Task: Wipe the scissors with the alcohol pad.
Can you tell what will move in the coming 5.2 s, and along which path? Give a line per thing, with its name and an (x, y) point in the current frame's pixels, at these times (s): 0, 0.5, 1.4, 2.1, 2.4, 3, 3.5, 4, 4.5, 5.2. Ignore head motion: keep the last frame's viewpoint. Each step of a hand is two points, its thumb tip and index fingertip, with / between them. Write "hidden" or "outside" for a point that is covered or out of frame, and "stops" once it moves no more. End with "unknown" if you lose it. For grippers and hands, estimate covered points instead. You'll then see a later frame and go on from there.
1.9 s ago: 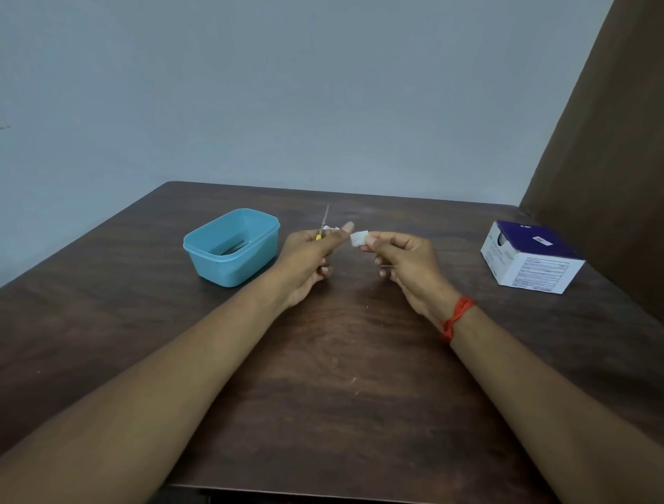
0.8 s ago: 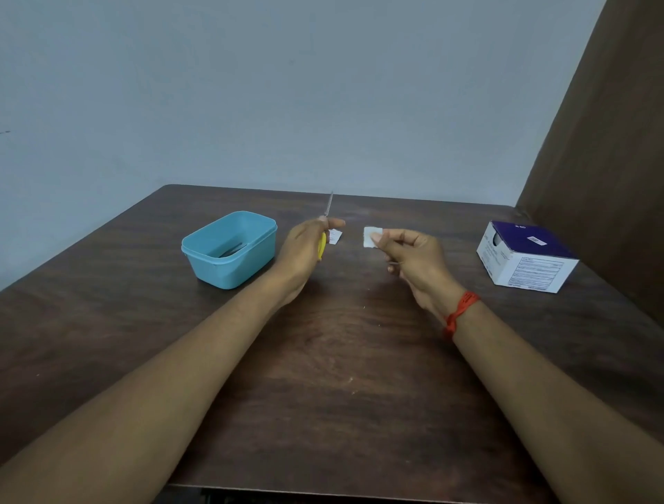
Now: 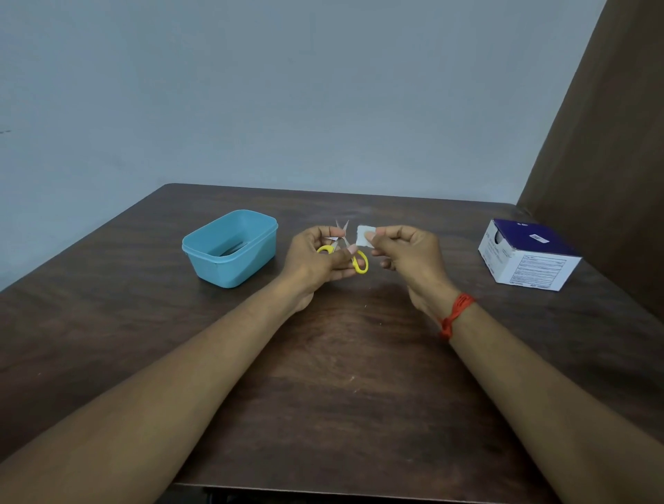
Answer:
yellow-handled scissors: (345, 244) (355, 246) (362, 248) (372, 243) (369, 242) (366, 246) (367, 242) (348, 235) (355, 254) (358, 259)
white alcohol pad: (365, 236) (371, 236) (370, 231) (381, 224) (383, 219) (375, 230) (376, 230) (369, 233) (367, 242) (369, 239)
left hand: (356, 250)/(343, 235) (359, 251)/(337, 236) (350, 246)/(346, 234) (363, 247)/(373, 254) (360, 247)/(374, 256) (357, 250)/(369, 259) (358, 246)/(362, 252) (332, 217)/(339, 227) (347, 224)/(347, 237) (351, 229)/(348, 240)
right hand: (368, 233)/(373, 235) (373, 232)/(379, 236) (381, 224)/(373, 233) (378, 222)/(393, 218) (379, 218)/(393, 212) (370, 232)/(384, 222) (370, 230)/(386, 221) (364, 234)/(380, 219) (365, 244)/(377, 224) (367, 241)/(382, 223)

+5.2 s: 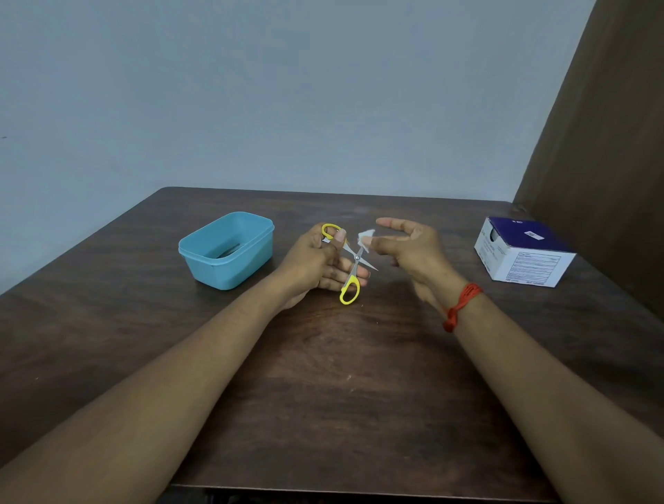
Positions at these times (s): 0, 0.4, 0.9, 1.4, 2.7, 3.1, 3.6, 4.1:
yellow-handled scissors: (355, 259) (355, 259) (372, 246) (349, 231) (363, 231) (362, 234) (357, 236) (344, 247)
white alcohol pad: (365, 238) (365, 238) (373, 228) (393, 221) (364, 238) (363, 241) (358, 245) (386, 215)
left hand: (347, 229)/(345, 240) (347, 230)/(345, 240) (355, 239)/(355, 244) (328, 223)/(333, 235) (341, 222)/(343, 232) (341, 224)/(343, 233) (336, 219)/(336, 231) (331, 208)/(328, 226)
right hand: (363, 241)/(378, 222) (361, 240)/(375, 225) (371, 229)/(386, 211) (394, 220)/(401, 219) (364, 236)/(367, 239) (362, 239)/(365, 243) (358, 246)/(361, 250) (389, 213)/(392, 215)

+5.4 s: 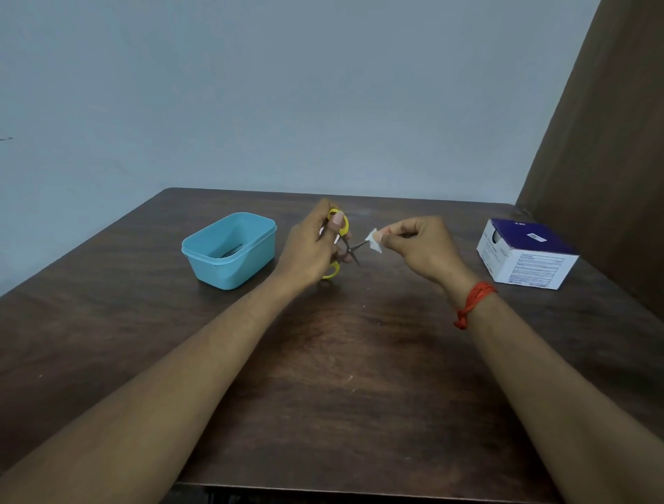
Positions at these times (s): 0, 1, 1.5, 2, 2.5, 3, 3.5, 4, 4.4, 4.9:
yellow-handled scissors: (345, 248) (345, 255) (343, 253) (343, 253) (346, 255) (341, 242) (342, 233) (363, 218) (359, 237) (334, 235)
white alcohol pad: (373, 240) (350, 245) (352, 251) (352, 251) (352, 248) (372, 215) (346, 246) (365, 226) (362, 237) (358, 247)
left hand: (340, 212)/(339, 226) (344, 214)/(342, 230) (344, 217)/(345, 229) (343, 218)/(345, 231) (344, 217)/(349, 228) (321, 208)/(329, 223) (309, 212)/(322, 223) (335, 226)/(336, 231) (356, 228)/(353, 218) (333, 217)/(332, 225)
right hand: (378, 234)/(376, 234) (350, 237)/(353, 236) (350, 245)/(353, 243) (348, 247)/(352, 244) (350, 240)/(353, 238) (374, 208)/(377, 204) (346, 242)/(348, 241) (365, 222)/(368, 225) (362, 232)/(362, 233) (357, 241)/(359, 239)

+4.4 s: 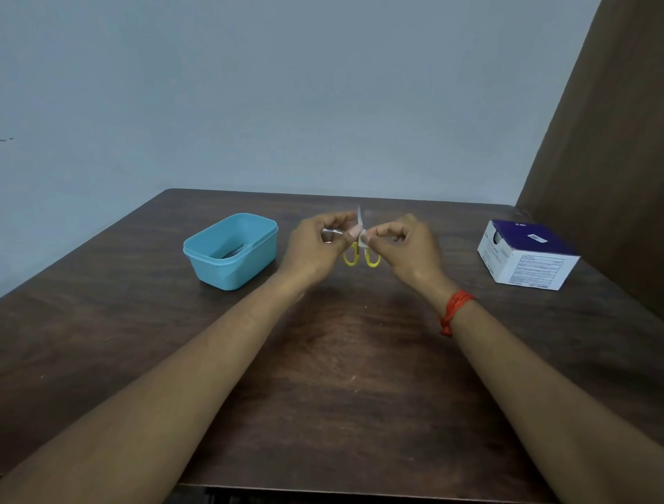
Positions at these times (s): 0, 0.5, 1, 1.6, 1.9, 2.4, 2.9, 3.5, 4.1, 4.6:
yellow-handled scissors: (361, 238) (336, 235) (339, 235) (343, 239) (340, 236) (353, 245) (352, 242) (356, 238) (368, 236) (361, 243)
white alcohol pad: (364, 238) (360, 248) (357, 239) (360, 245) (362, 245) (367, 243) (366, 242) (381, 232) (373, 219) (368, 228)
left hand: (358, 229)/(355, 218) (335, 218)/(334, 226) (335, 217)/(331, 222) (341, 222)/(340, 222) (338, 220)/(335, 223) (354, 225)/(348, 227) (354, 224)/(349, 224) (348, 224)/(341, 216) (362, 241)/(361, 239) (358, 236)/(359, 232)
right hand: (364, 233)/(364, 233) (359, 242)/(361, 240) (358, 237)/(356, 231) (357, 243)/(360, 239) (358, 243)/(363, 242) (366, 239)/(369, 238) (367, 241)/(367, 238) (378, 232)/(380, 237) (376, 218)/(379, 214) (366, 229)/(368, 223)

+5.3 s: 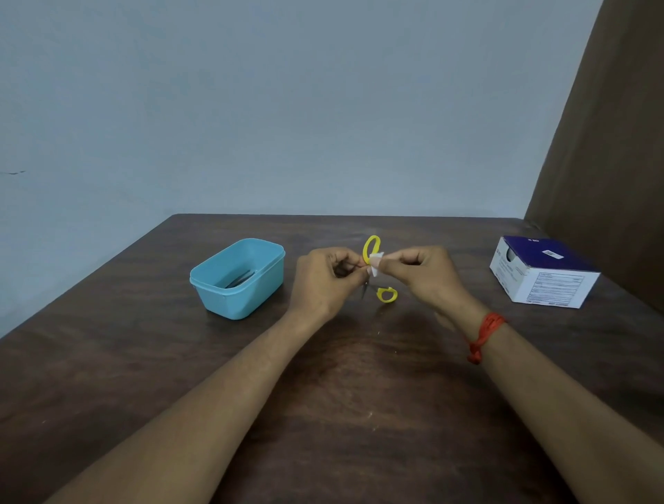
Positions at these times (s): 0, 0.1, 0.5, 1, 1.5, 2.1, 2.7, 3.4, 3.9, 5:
white alcohol pad: (375, 262) (375, 261) (385, 254) (379, 259) (377, 261) (382, 255) (379, 260) (368, 272) (362, 280) (362, 270)
left hand: (369, 270)/(366, 268) (370, 270)/(368, 267) (376, 270)/(377, 270) (371, 273)/(374, 273) (371, 273)/(371, 272) (372, 276)/(372, 273) (369, 279)/(370, 267) (363, 254)/(365, 254) (362, 252)/(365, 250) (359, 248)/(361, 249)
right hand: (372, 259)/(374, 265) (371, 258)/(372, 262) (381, 248)/(378, 255) (375, 252)/(374, 261) (373, 255)/(375, 267) (377, 249)/(379, 256) (373, 256)/(375, 264) (361, 269)/(370, 271) (357, 278)/(363, 284) (359, 268)/(363, 272)

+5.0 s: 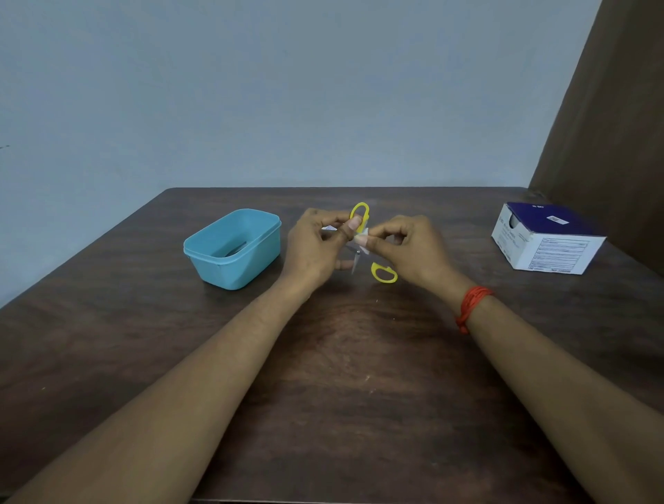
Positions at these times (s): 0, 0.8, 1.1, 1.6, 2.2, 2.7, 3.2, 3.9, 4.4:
yellow-handled scissors: (363, 246) (356, 240) (358, 242) (352, 244) (353, 243) (351, 240) (352, 235) (347, 230) (362, 235)
white alcohol pad: (362, 240) (361, 252) (360, 246) (362, 256) (363, 254) (365, 256) (377, 243) (391, 221) (383, 212)
left hand: (358, 217)/(360, 218) (352, 207)/(352, 209) (353, 209)/(354, 212) (351, 208)/(352, 212) (352, 209)/(354, 211) (348, 204)/(350, 211) (337, 211)/(340, 218) (326, 212)/(330, 217) (359, 226)/(361, 220)
right hand: (359, 237)/(363, 242) (358, 254)/(364, 256) (356, 248)/(363, 253) (359, 256)/(364, 260) (359, 256)/(363, 257) (363, 259)/(368, 262) (375, 247)/(375, 254) (387, 227)/(386, 233) (381, 215)/(380, 217)

